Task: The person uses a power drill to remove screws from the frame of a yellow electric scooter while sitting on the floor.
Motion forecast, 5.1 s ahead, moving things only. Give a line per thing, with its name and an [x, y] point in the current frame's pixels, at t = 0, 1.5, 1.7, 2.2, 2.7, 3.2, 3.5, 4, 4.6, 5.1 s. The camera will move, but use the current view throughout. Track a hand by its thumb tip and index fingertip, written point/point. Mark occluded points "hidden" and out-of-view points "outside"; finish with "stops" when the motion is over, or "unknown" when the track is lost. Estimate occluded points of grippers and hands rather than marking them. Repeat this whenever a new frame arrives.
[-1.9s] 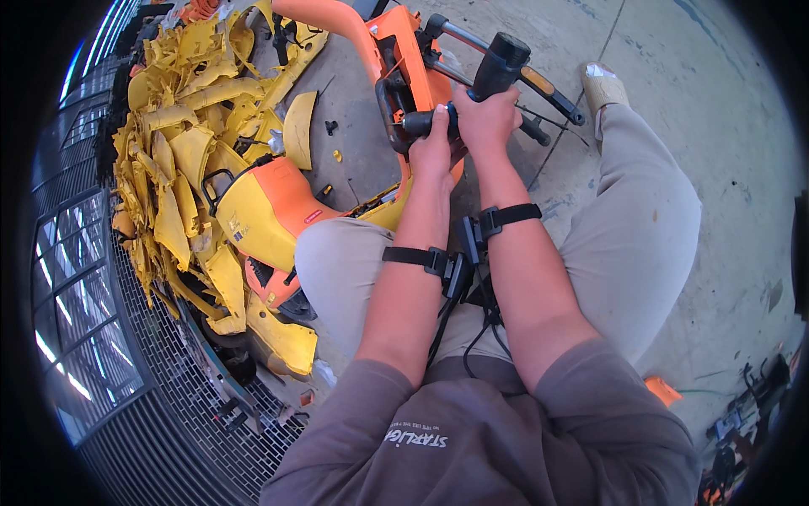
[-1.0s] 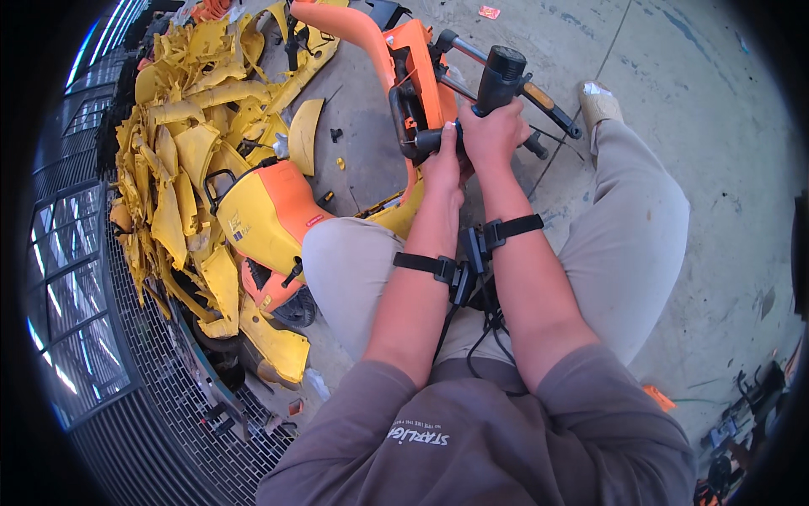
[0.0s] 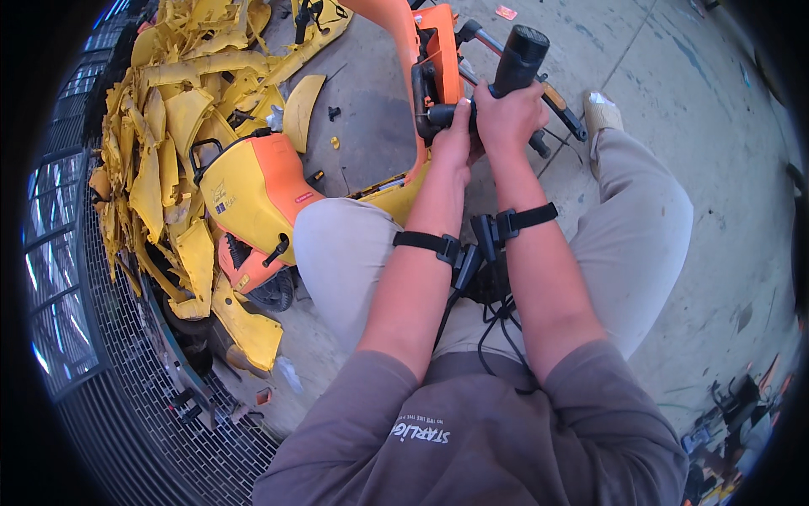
black cordless power drill: [511, 78] [513, 88] [515, 84] [520, 86] stops
right hand: [483, 88]/[521, 86] [482, 93]/[526, 91] [482, 92]/[526, 90] [486, 93]/[531, 94] [498, 91]/[539, 95] [495, 90]/[537, 93] stops

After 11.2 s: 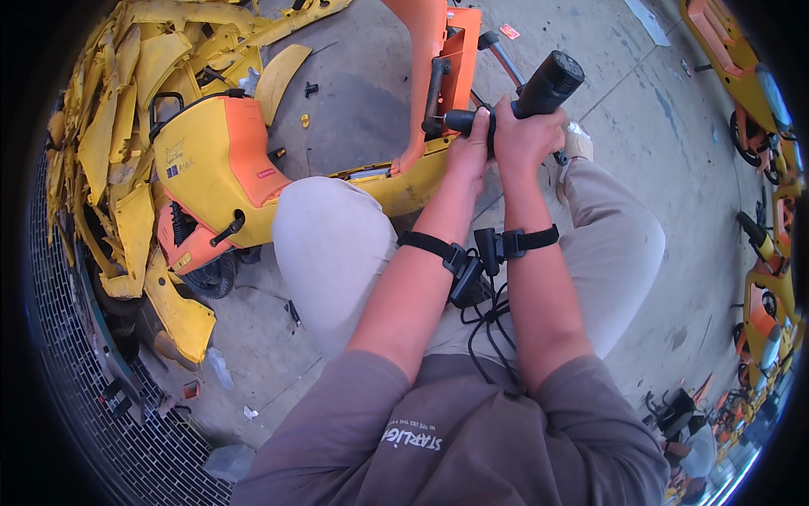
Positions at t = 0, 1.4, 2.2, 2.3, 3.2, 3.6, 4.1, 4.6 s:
right hand: [504, 101]/[545, 107] [505, 103]/[544, 110] [501, 104]/[538, 114] stops

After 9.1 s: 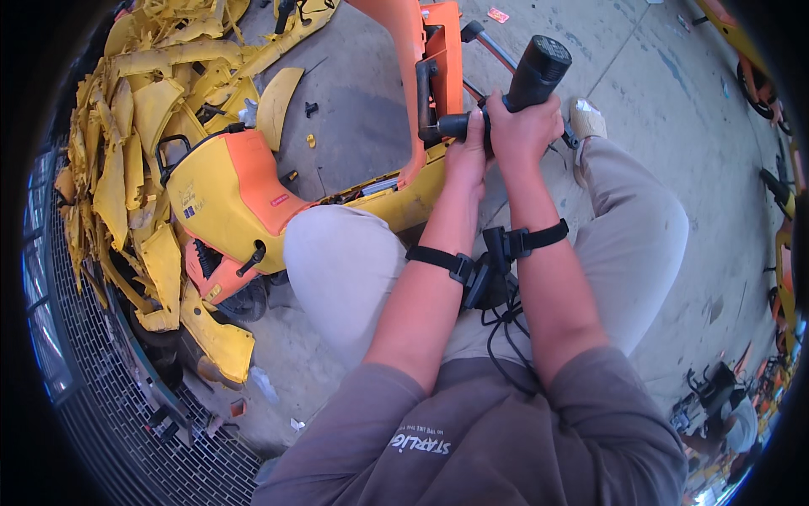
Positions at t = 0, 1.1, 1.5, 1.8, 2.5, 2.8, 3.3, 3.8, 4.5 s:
black cordless power drill: [525, 90] [523, 88] [515, 96] [510, 93] [509, 91] [506, 96] [516, 97] [507, 95] [507, 95]
left hand: [473, 109]/[484, 123] [469, 107]/[478, 120] [459, 114]/[475, 116] [453, 113]/[476, 118] [452, 111]/[476, 118] [450, 116]/[474, 123] [463, 111]/[475, 119] [457, 113]/[475, 121] [453, 115]/[473, 121]
right hand: [495, 94]/[536, 94] [492, 91]/[534, 95] [483, 99]/[525, 102] [477, 99]/[521, 99] [476, 97]/[521, 100] [475, 102]/[519, 104] [482, 99]/[522, 101] [478, 101]/[517, 102] [474, 100]/[514, 100]

